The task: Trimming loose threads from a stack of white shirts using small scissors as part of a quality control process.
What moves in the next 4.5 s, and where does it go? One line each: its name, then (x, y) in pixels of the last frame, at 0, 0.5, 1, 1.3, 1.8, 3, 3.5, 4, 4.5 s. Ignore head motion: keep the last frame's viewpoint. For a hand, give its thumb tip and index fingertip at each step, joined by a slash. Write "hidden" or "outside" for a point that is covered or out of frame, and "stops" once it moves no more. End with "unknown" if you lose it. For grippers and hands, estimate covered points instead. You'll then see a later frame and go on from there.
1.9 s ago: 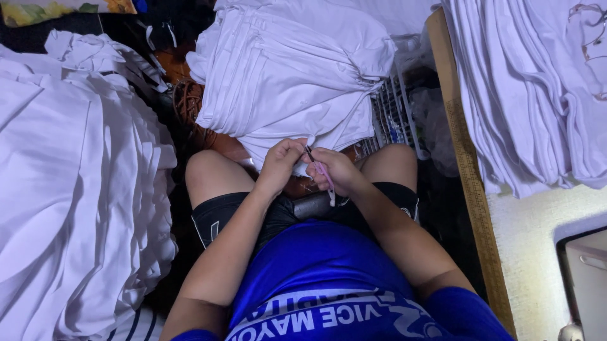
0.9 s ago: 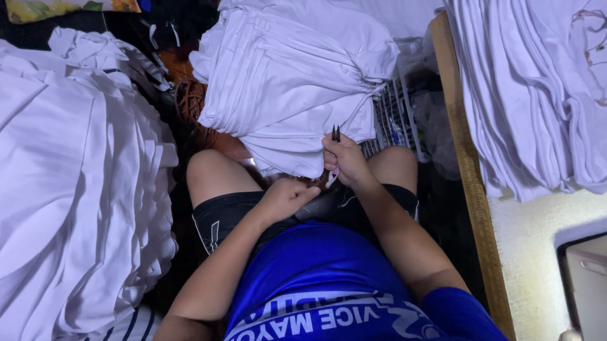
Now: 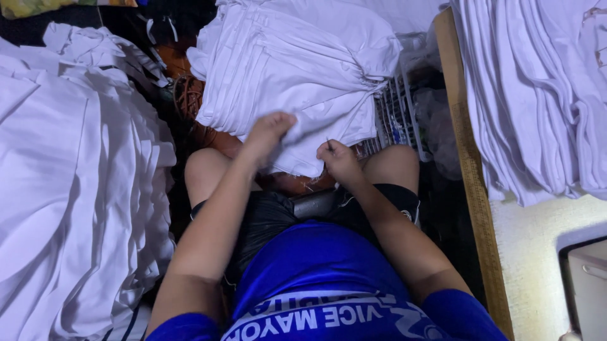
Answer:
pink-handled thread snips: (330, 149) (310, 161) (317, 139) (332, 137) (325, 156) (324, 155) (328, 151) (325, 154) (327, 178)
white shirt: (308, 133) (296, 91) hidden hidden hidden hidden hidden hidden hidden
left hand: (292, 118)/(295, 119) (256, 78)/(260, 78) (311, 169)/(307, 159) (309, 155)/(308, 164) (307, 151)/(306, 158) (305, 145)/(308, 149) (303, 138)/(306, 142) stops
right hand: (319, 151)/(318, 153) (315, 162)/(317, 161) (309, 145)/(308, 145) (321, 138)/(319, 140) (315, 156)/(318, 150) (312, 159)/(322, 154) (323, 153)/(325, 144) (317, 158)/(323, 145) (317, 183)/(318, 169)

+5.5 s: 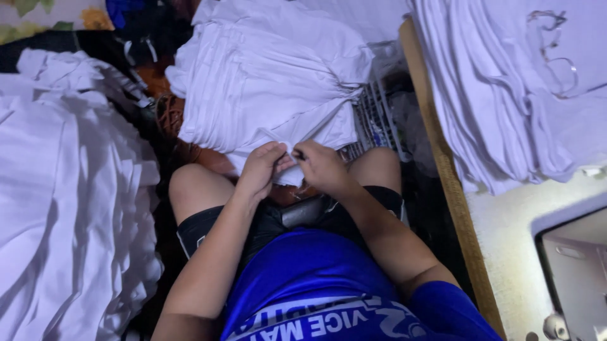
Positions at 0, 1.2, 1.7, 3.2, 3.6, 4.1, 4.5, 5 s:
pink-handled thread snips: (300, 155) (306, 148) (314, 148) (311, 173) (312, 172) (316, 148) (320, 146) (318, 135)
left hand: (285, 145)/(288, 149) (291, 149)/(295, 146) (287, 153)/(294, 145) (293, 154)/(298, 153) (295, 158)/(300, 157) (296, 162)/(300, 159) (299, 158)/(303, 159) (277, 119)/(273, 115)
right hand: (297, 159)/(293, 152) (299, 151)/(300, 143) (304, 144)/(306, 153) (307, 159)/(301, 169) (306, 158)/(301, 170) (305, 152)/(308, 158) (309, 153)/(308, 152) (303, 138)/(304, 140)

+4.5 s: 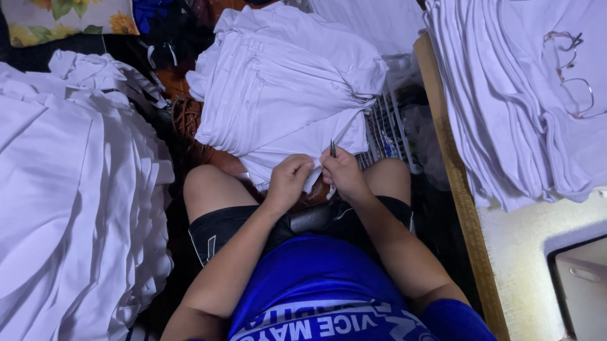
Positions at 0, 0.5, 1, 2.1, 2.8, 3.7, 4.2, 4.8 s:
pink-handled thread snips: (333, 153) (331, 143) (295, 177) (317, 167) (321, 161) (306, 165) (320, 166) (313, 167)
left hand: (311, 163)/(315, 165) (292, 125)/(288, 121) (260, 161)/(265, 166) (300, 161)/(303, 167) (294, 156)/(297, 158) stops
right hand: (321, 160)/(321, 159) (317, 145)/(317, 147) (296, 181)/(301, 178) (306, 168)/(311, 163) (318, 165)/(318, 156) (306, 164)/(301, 158) (315, 172)/(319, 158) (310, 174)/(310, 165)

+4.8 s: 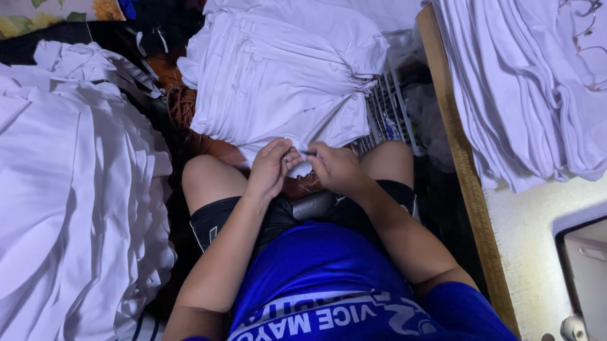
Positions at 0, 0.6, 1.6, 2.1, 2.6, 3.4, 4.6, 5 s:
pink-handled thread snips: (312, 154) (305, 170) (316, 149) (314, 141) (322, 149) (323, 163) (318, 158) (323, 154)
white shirt: (303, 128) (301, 126) (301, 126) (300, 126) (301, 128) (303, 127) (282, 95) hidden
left hand: (291, 141)/(292, 147) (288, 139)/(289, 143) (288, 138)/(290, 143) (300, 150)/(302, 140) (295, 148)/(300, 141) (296, 141)/(301, 142) (254, 92)/(246, 81) (294, 165)/(298, 172)
right hand: (310, 162)/(309, 152) (307, 174)/(305, 168) (311, 153)/(314, 145) (305, 145)/(304, 135) (308, 139)/(311, 143) (316, 142)/(311, 155) (309, 159)/(322, 163) (309, 157)/(311, 151)

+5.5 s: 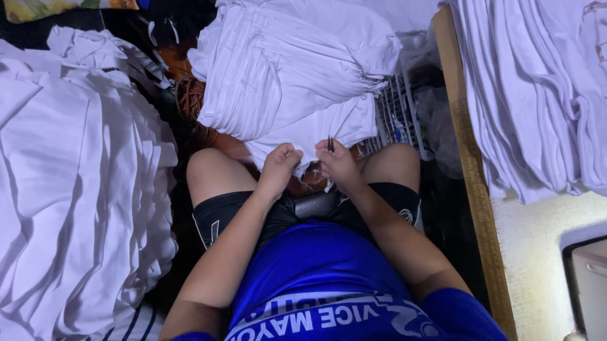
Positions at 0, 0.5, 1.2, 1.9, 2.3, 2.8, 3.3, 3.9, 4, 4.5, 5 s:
pink-handled thread snips: (331, 148) (331, 140) (315, 145) (308, 148) (312, 149) (307, 148) (317, 155) (319, 166) (318, 147) (324, 138) (327, 147)
left hand: (301, 153)/(299, 161) (293, 140)/(293, 150) (283, 135)/(285, 139) (286, 136)/(287, 139) (283, 134)/(284, 139) (284, 135)/(284, 140) (283, 131)/(282, 136) (279, 125)/(280, 130) (284, 129)/(285, 133) (296, 149)/(298, 141) (301, 146)/(305, 146)
right hand: (317, 153)/(317, 148) (318, 141)/(318, 138) (313, 147)/(314, 142) (303, 153)/(307, 143) (307, 154)/(310, 145) (303, 154)/(306, 143) (302, 162)/(311, 149) (306, 170)/(310, 171) (306, 151)/(310, 145) (309, 139)/(307, 142) (314, 142)/(315, 145)

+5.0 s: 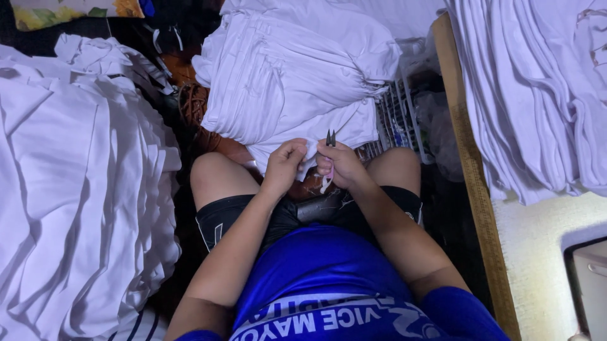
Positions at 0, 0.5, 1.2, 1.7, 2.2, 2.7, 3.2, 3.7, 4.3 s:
pink-handled thread snips: (330, 150) (332, 149) (318, 167) (321, 143) (325, 145) (315, 162) (314, 154) (306, 146) (312, 151)
white shirt: (311, 130) (311, 129) (310, 131) (308, 131) (299, 101) hidden hidden hidden hidden
white shirt: hidden hidden hidden hidden (306, 142) (308, 138) (308, 137) (307, 133) (305, 128)
left hand: (304, 149)/(308, 148) (306, 147)/(311, 147) (305, 150)/(309, 152) (307, 163)/(305, 170) (276, 97)/(272, 108) (266, 136)/(265, 144) (290, 161)/(289, 171) (292, 152)/(294, 155) (285, 143)/(285, 151)
right hand: (316, 145)/(318, 148) (319, 144)/(320, 145) (313, 153)/(308, 163) (315, 147)/(314, 148) (313, 145)/(316, 151) (304, 166)/(300, 161) (304, 158)/(299, 154) (301, 150)/(296, 155) (299, 149)/(301, 146)

